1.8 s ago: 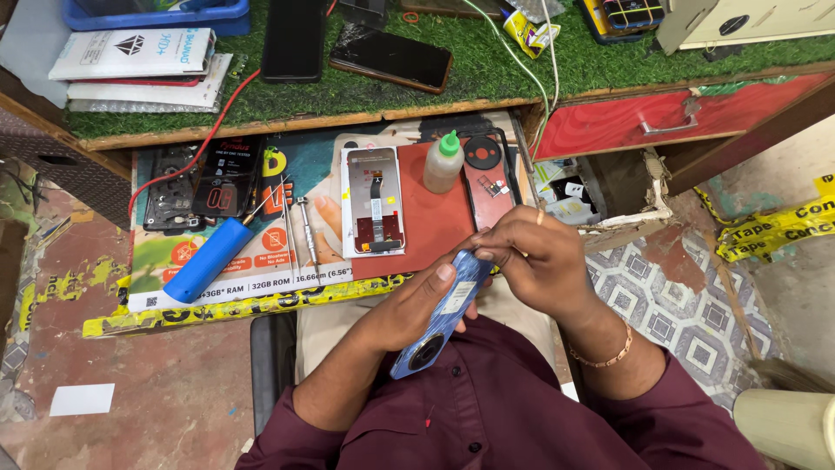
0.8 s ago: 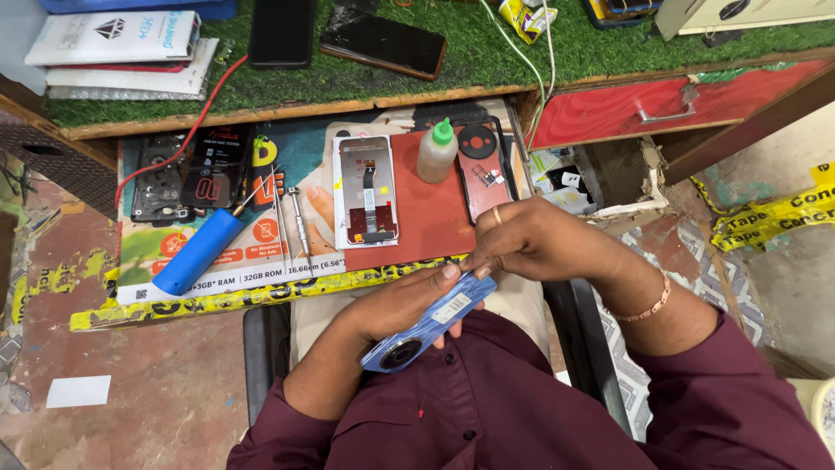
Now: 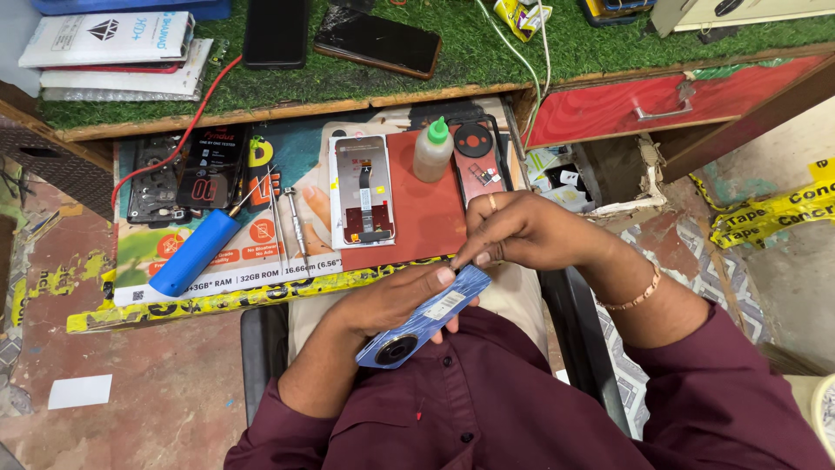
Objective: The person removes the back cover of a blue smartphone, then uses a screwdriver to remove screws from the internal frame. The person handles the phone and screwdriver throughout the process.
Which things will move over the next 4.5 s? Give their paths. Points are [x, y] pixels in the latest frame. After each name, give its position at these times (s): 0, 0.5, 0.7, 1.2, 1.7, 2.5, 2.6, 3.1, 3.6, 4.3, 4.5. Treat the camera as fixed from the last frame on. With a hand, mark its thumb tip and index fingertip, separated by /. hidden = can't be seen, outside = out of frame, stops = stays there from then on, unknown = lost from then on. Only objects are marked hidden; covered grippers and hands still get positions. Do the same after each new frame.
blue smartphone body: [423, 316] [419, 315] [418, 317] [416, 327] [411, 306] [402, 307] [402, 307] [401, 300] [403, 302] [401, 301] [392, 296]
blue phone back cover with dark inner side: [425, 317] [422, 317] [420, 320] [419, 330] [414, 307] [404, 308] [404, 308] [404, 302] [406, 303] [404, 303] [395, 298]
left hand: [448, 269]/[471, 300] [444, 281]/[469, 266] [450, 293]/[473, 263] [454, 293]/[476, 266] [432, 263]/[459, 273] [423, 264]/[452, 290] [423, 265]/[452, 292] [419, 253]/[451, 275] [421, 258]/[453, 284] [412, 257]/[449, 273] [397, 250]/[443, 272]
right hand: [477, 267]/[459, 263] [478, 258]/[465, 255] [482, 260]/[471, 264] [500, 261]/[477, 275] [463, 245]/[451, 244] [465, 250]/[470, 245] [473, 250]/[468, 251] [463, 240]/[460, 237] [464, 247]/[463, 243] stops

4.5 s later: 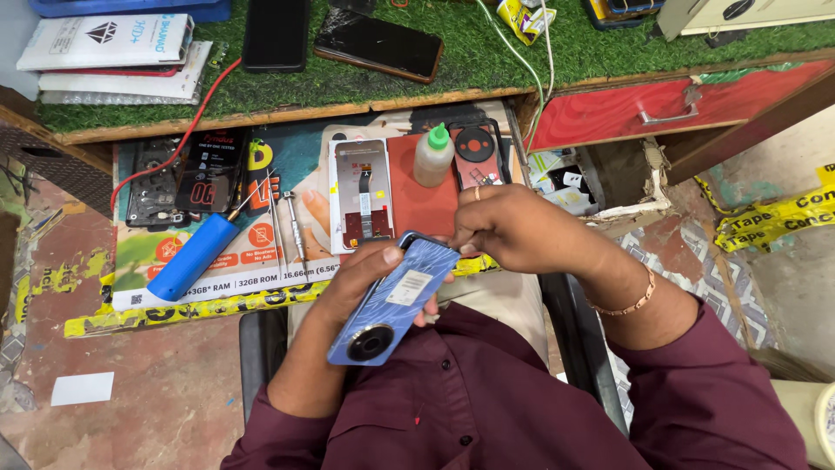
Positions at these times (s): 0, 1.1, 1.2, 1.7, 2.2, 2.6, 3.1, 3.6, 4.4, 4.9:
blue smartphone body: [393, 298] [390, 208] [398, 212] [398, 223] [395, 229] [391, 224] [347, 199] [312, 200] [336, 225] [370, 236]
blue phone back cover with dark inner side: [395, 299] [396, 210] [405, 213] [409, 222] [414, 226] [426, 216] [467, 194] [485, 179] [460, 213] [426, 220]
left hand: [398, 251]/[444, 273] [404, 171]/[396, 125] [411, 186]/[400, 134] [412, 225]/[410, 156] [406, 232]/[402, 163] [401, 242]/[395, 168] [330, 227]/[310, 138] [288, 251]/[237, 166] [280, 171]/[342, 152] [343, 178]/[397, 175]
right hand: [467, 247]/[462, 245] [424, 220]/[423, 173] [408, 219]/[411, 160] [409, 243]/[412, 179] [407, 246]/[416, 179] [424, 225]/[429, 171] [486, 205]/[481, 147] [503, 196]/[515, 140] [500, 180]/[458, 165] [438, 180]/[439, 185]

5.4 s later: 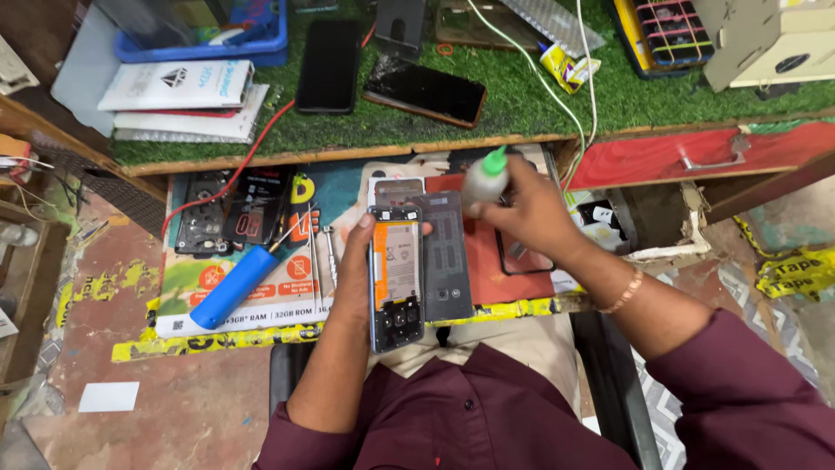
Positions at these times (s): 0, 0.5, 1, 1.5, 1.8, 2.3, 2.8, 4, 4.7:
blue smartphone body: [397, 278] [445, 249] [405, 243] [408, 260] [408, 260] [408, 260] [419, 244] [424, 217] [441, 240]
blue phone back cover with dark inner side: [445, 256] [445, 256] [460, 244] [463, 241] [461, 243] [469, 253] stops
translucent squeeze bottle with green cap: [484, 183] [516, 65] [508, 80] stops
blue electric screwdriver: [235, 286] [235, 286] [235, 286] [235, 286] [238, 271] [396, 239] [488, 187] [490, 196] [498, 270]
left hand: [368, 215]/[411, 210] [440, 178]/[464, 198] [379, 182]/[395, 184] [300, 230]/[273, 200] [259, 274]/[238, 234] [399, 201]/[377, 175] [445, 257]/[385, 218] [396, 175]/[454, 174] [388, 179]/[469, 189]
right hand: [476, 211]/[491, 171] [505, 89]/[537, 47] [445, 235]/[433, 185] [446, 216]/[439, 186] [440, 206]/[432, 185] [410, 250]/[393, 205] [495, 172]/[458, 154] [498, 142]/[461, 170] [485, 280]/[508, 271]

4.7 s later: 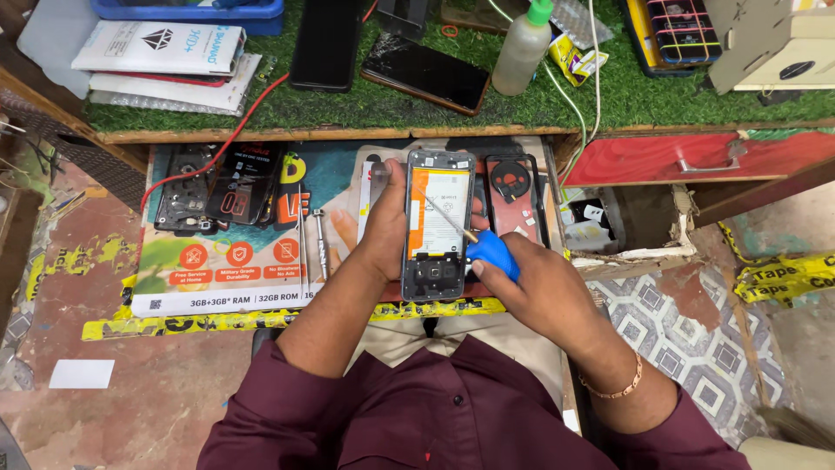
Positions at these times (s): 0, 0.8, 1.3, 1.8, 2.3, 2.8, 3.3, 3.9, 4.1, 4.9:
blue smartphone body: [437, 225] [411, 210] [387, 201] [392, 206] [378, 202] [373, 200] [376, 197] [383, 198] [405, 211] [488, 203]
blue electric screwdriver: [496, 258] [469, 314] [458, 324] [448, 320] [442, 326] [443, 330] [452, 334] [465, 338] [494, 328] [520, 248]
left hand: [385, 159]/[468, 174] [349, 160]/[429, 154] [311, 172]/[387, 143] [316, 174]/[397, 148] [301, 176]/[377, 144] [295, 172]/[374, 143] [304, 158]/[385, 139] [318, 149]/[398, 144] [349, 148]/[428, 147] [448, 200]/[452, 215]
right hand: [481, 267]/[503, 259] [456, 319]/[470, 306] [444, 331]/[460, 326] [436, 327]/[447, 318] [429, 333]/[441, 330] [430, 337]/[441, 326] [442, 344]/[454, 332] [456, 356]/[466, 332] [483, 330]/[472, 311] [552, 205]/[505, 216]

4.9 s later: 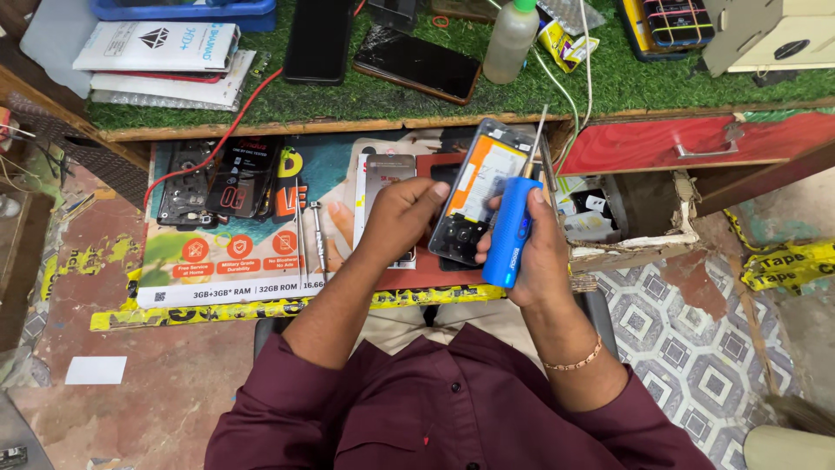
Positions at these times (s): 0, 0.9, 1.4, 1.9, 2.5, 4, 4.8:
blue smartphone body: [480, 191] [487, 168] [489, 187] [489, 188] [494, 189] [487, 196] [481, 204]
blue electric screwdriver: [511, 232] [511, 264] [474, 287] [469, 294] [466, 293] [495, 292] [536, 278]
left hand: [442, 189]/[446, 204] [402, 161]/[442, 139] [401, 172]/[449, 159] [398, 172]/[447, 161] [402, 176]/[449, 163] [398, 164]/[447, 161] [420, 143]/[483, 117]
right hand: [542, 189]/[498, 203] [512, 239]/[498, 221] [460, 272]/[458, 278] [454, 281]/[456, 292] [454, 277]/[454, 285] [480, 304]/[506, 297] [557, 234]/[515, 250]

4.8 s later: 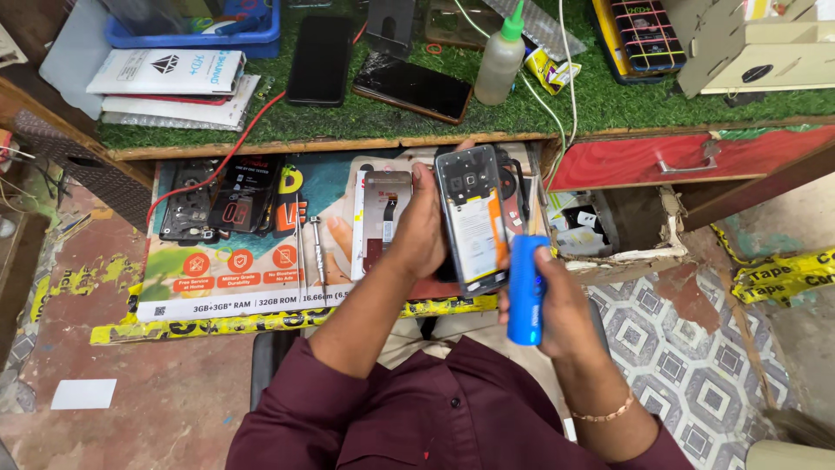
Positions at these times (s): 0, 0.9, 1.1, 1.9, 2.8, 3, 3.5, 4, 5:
blue smartphone body: [474, 219] [452, 253] [456, 253] [450, 252] [439, 232] [443, 224] [452, 232] [454, 234] [438, 220]
blue electric screwdriver: [527, 290] [493, 291] [494, 291] [489, 299] [483, 332] [486, 323] [476, 316] [474, 313] [458, 316]
left hand: [416, 163]/[474, 141] [411, 177]/[470, 173] [414, 175]/[475, 179] [411, 174]/[471, 180] [382, 165]/[443, 155] [386, 170]/[459, 169] [402, 179]/[477, 198] [404, 186]/[477, 195] [373, 185]/[467, 190]
right hand: [546, 248]/[506, 264] [475, 278]/[483, 292] [477, 279]/[486, 296] [471, 295]/[487, 312] [476, 303]/[463, 309] [490, 288]/[465, 295] [464, 312]/[467, 317] [460, 307]/[468, 316] [447, 320]/[453, 323]

